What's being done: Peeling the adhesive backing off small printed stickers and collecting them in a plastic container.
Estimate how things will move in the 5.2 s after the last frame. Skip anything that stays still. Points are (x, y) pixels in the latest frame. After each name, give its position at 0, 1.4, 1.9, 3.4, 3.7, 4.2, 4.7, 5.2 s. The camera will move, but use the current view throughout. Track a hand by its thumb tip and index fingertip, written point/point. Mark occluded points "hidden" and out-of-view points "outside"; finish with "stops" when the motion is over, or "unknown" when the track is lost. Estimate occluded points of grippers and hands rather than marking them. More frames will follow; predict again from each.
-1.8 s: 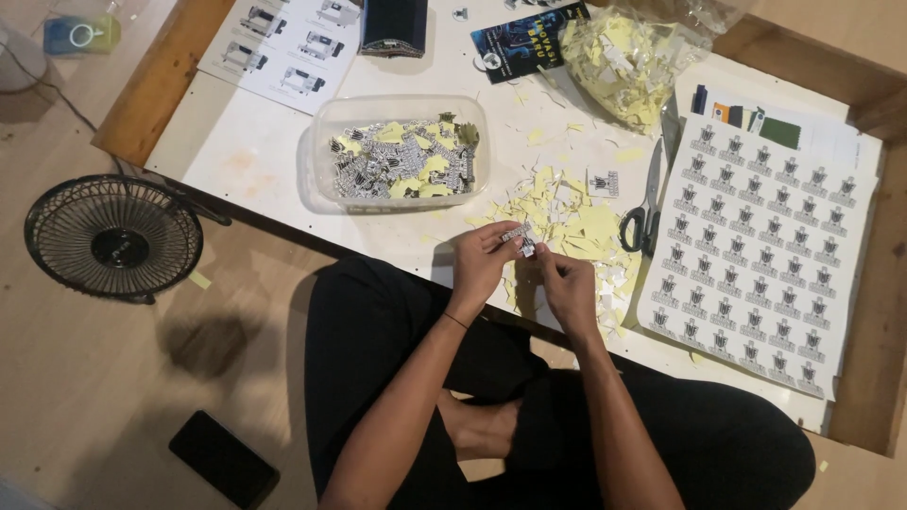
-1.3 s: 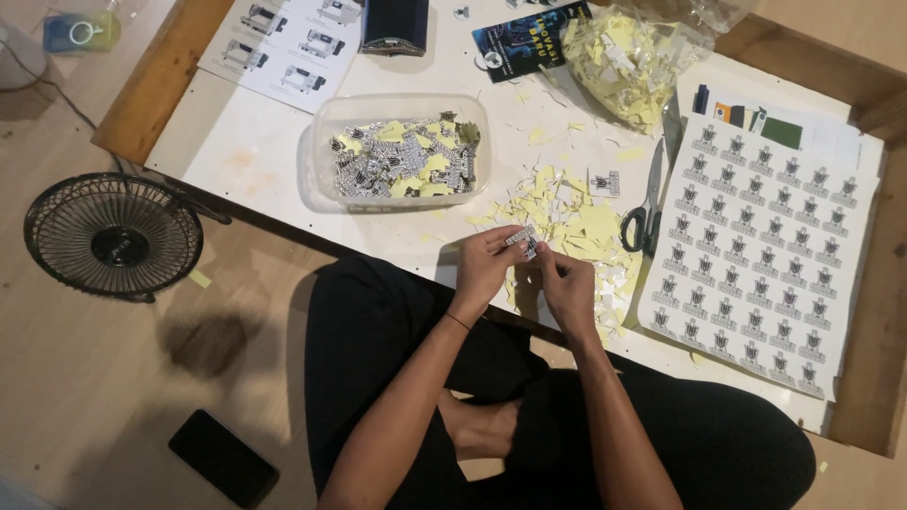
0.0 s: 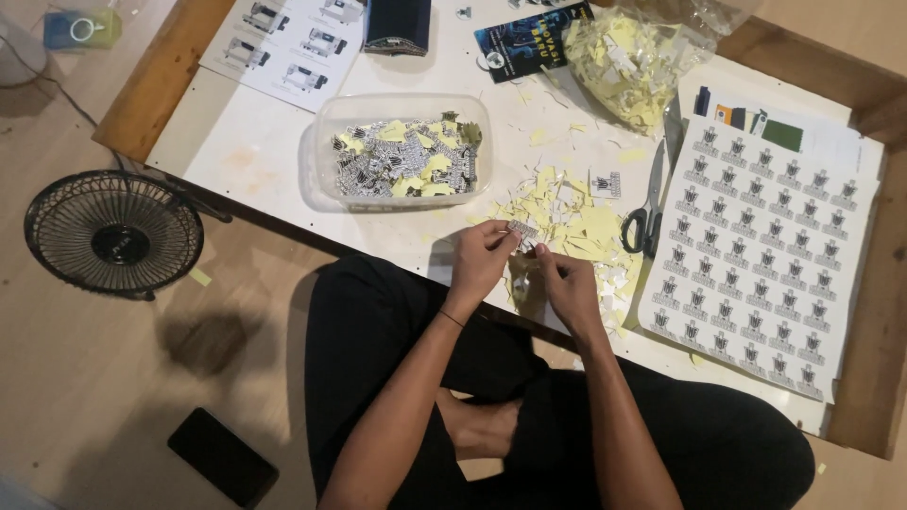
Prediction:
small black-and-white printed sticker: (523, 234) (526, 241) (542, 253) (540, 247) (541, 246) (532, 237) (538, 239) (526, 244)
small black snips: hidden (559, 255) (559, 242) (547, 238) (552, 237) (549, 247) (560, 240) (555, 252)
left hand: (517, 237)/(513, 229) (518, 243)/(519, 228) (537, 253)/(535, 236) (538, 252)/(533, 246) (539, 253)/(532, 248) (533, 237)/(523, 230) (531, 236)/(527, 227) (527, 231)/(519, 222)
right hand: (537, 243)/(544, 292) (541, 249)/(542, 246) (562, 240)/(546, 247) (560, 244)/(537, 237) (563, 238)/(542, 231) (533, 249)/(532, 251) (546, 245)/(542, 251) (536, 251)/(537, 252)

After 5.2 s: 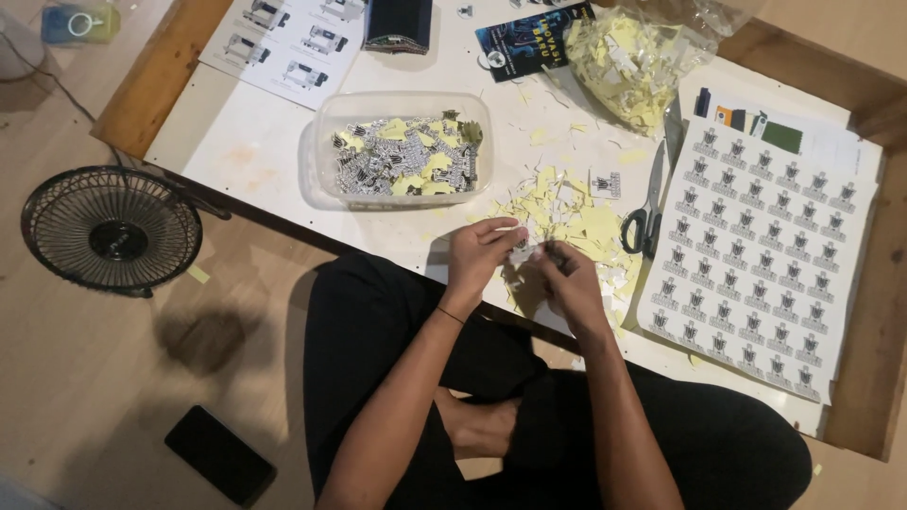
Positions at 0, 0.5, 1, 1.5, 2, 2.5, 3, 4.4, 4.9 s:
small black-and-white printed sticker: (526, 245) (528, 246) (531, 255) (530, 264) (529, 262) (525, 258) stops
small black snips: (554, 254) (556, 250) (548, 245) (544, 252) (542, 252) (558, 255) (541, 253) (535, 258) (535, 260)
left hand: (527, 232)/(518, 223) (527, 234)/(521, 232) (529, 241)/(528, 235) (530, 253)/(531, 242) (528, 252)/(530, 244) (531, 257)/(533, 249) (531, 254)/(525, 232) (532, 238)/(521, 236) (533, 238)/(523, 237)
right hand: (535, 253)/(536, 253) (536, 256)/(540, 263) (563, 235)/(537, 253) (549, 246)/(563, 294) (546, 245)/(557, 293) (542, 261)/(541, 255) (547, 246)/(554, 291) (542, 246)/(523, 249) (540, 243)/(524, 272)

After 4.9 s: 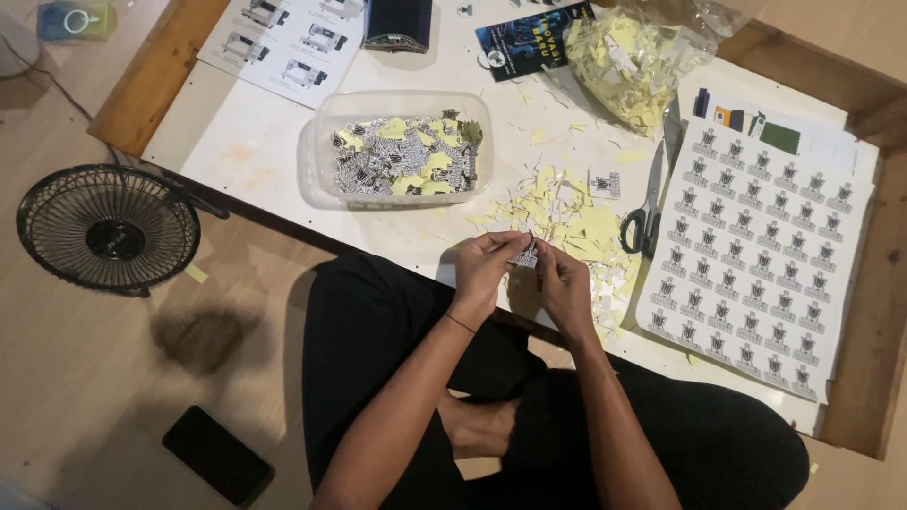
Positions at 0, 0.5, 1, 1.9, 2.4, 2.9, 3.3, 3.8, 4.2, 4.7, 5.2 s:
small black-and-white printed sticker: (526, 255) (527, 256) (525, 236) (516, 223) (514, 223) (516, 224) (517, 227) (517, 228) (517, 225) (524, 230) (535, 238)
small black snips: (537, 259) (555, 247) (549, 256) (528, 249) (526, 249) (528, 249) (526, 253) (525, 254) (527, 256) (554, 253) (558, 248)
right hand: (541, 243)/(525, 272) (538, 247)/(537, 249) (533, 257)/(533, 259) (536, 240)/(527, 279) (535, 244)/(528, 285) (532, 241)/(529, 284) (532, 244)/(536, 292) (531, 246)/(537, 293) (534, 251)/(523, 271) (531, 252)/(540, 242) (547, 247)/(547, 243)

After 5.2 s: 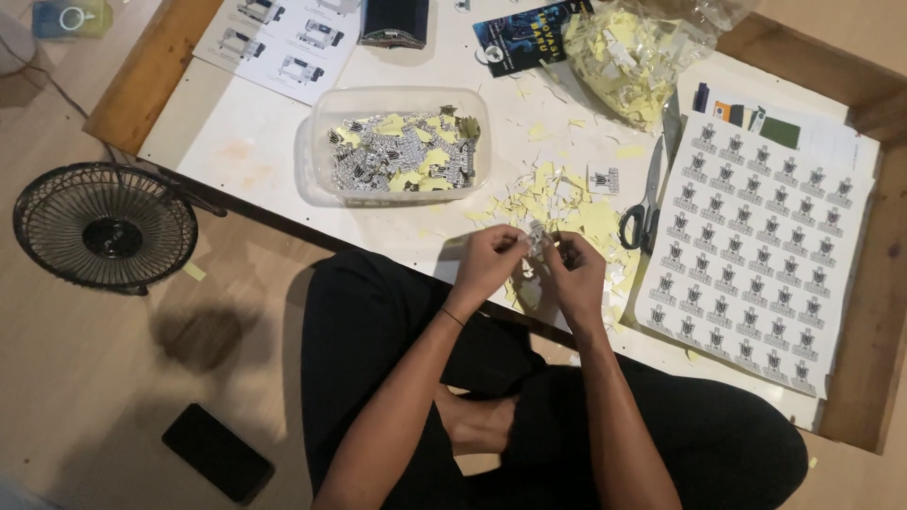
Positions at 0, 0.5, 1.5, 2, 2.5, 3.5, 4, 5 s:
small black snips: (557, 245) (554, 238) (530, 246) stops
left hand: (527, 245)/(527, 246) (532, 241)/(528, 233) (521, 232)/(516, 227) stops
right hand: (546, 244)/(546, 240) (542, 242)/(540, 254) (536, 239)/(529, 272) (538, 241)/(531, 275) (535, 239)/(531, 277) (528, 254)/(521, 281) (538, 242)/(533, 278) (540, 240)/(534, 279)

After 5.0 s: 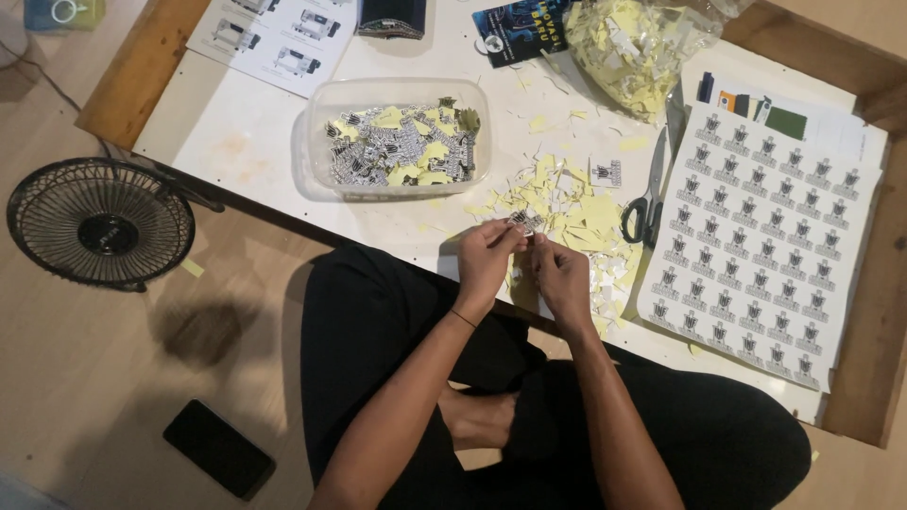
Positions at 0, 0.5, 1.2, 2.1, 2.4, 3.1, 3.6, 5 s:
small black snips: (531, 242) (532, 243) (532, 247) (547, 242) (557, 251) (529, 245) stops
right hand: (542, 235)/(536, 276) (539, 236)/(535, 273) (540, 239)/(537, 277) (556, 233)/(539, 268) (541, 244)/(540, 247) (538, 236)/(533, 273) (537, 241)/(539, 279) (533, 247)/(542, 289)

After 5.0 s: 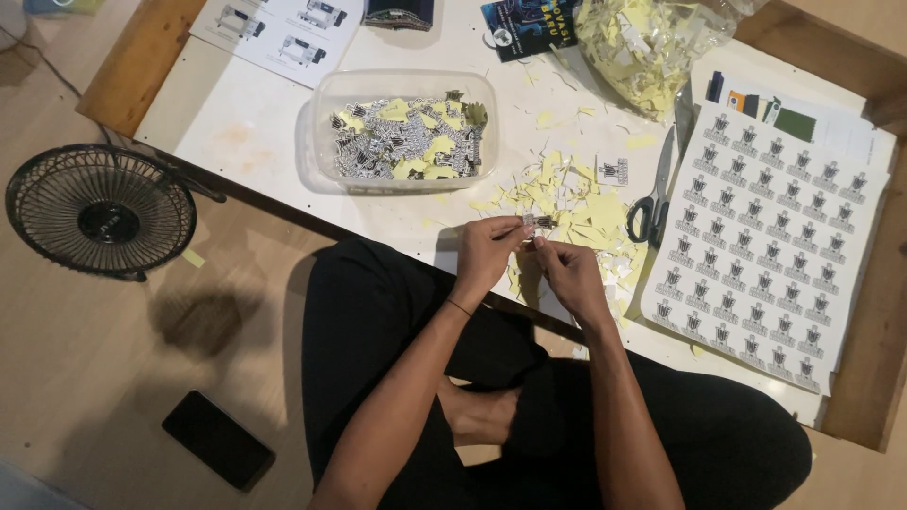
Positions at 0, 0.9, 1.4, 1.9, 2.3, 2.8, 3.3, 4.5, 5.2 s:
small black-and-white printed sticker: (539, 222) (533, 214) (535, 214) (534, 213) (535, 216) (536, 216) (545, 221) (521, 218) (516, 216)
small black snips: (530, 244) (532, 240) (532, 239) (550, 237) (556, 243) (555, 243) (559, 244) (569, 241) (527, 239)
right hand: (536, 239)/(545, 282) (542, 232)/(538, 273) (540, 231)/(540, 274) (564, 227)/(547, 261) (537, 240)/(540, 230) (534, 240)/(539, 231) (541, 243)/(541, 234) (541, 233)/(540, 236) (532, 232)/(521, 263)

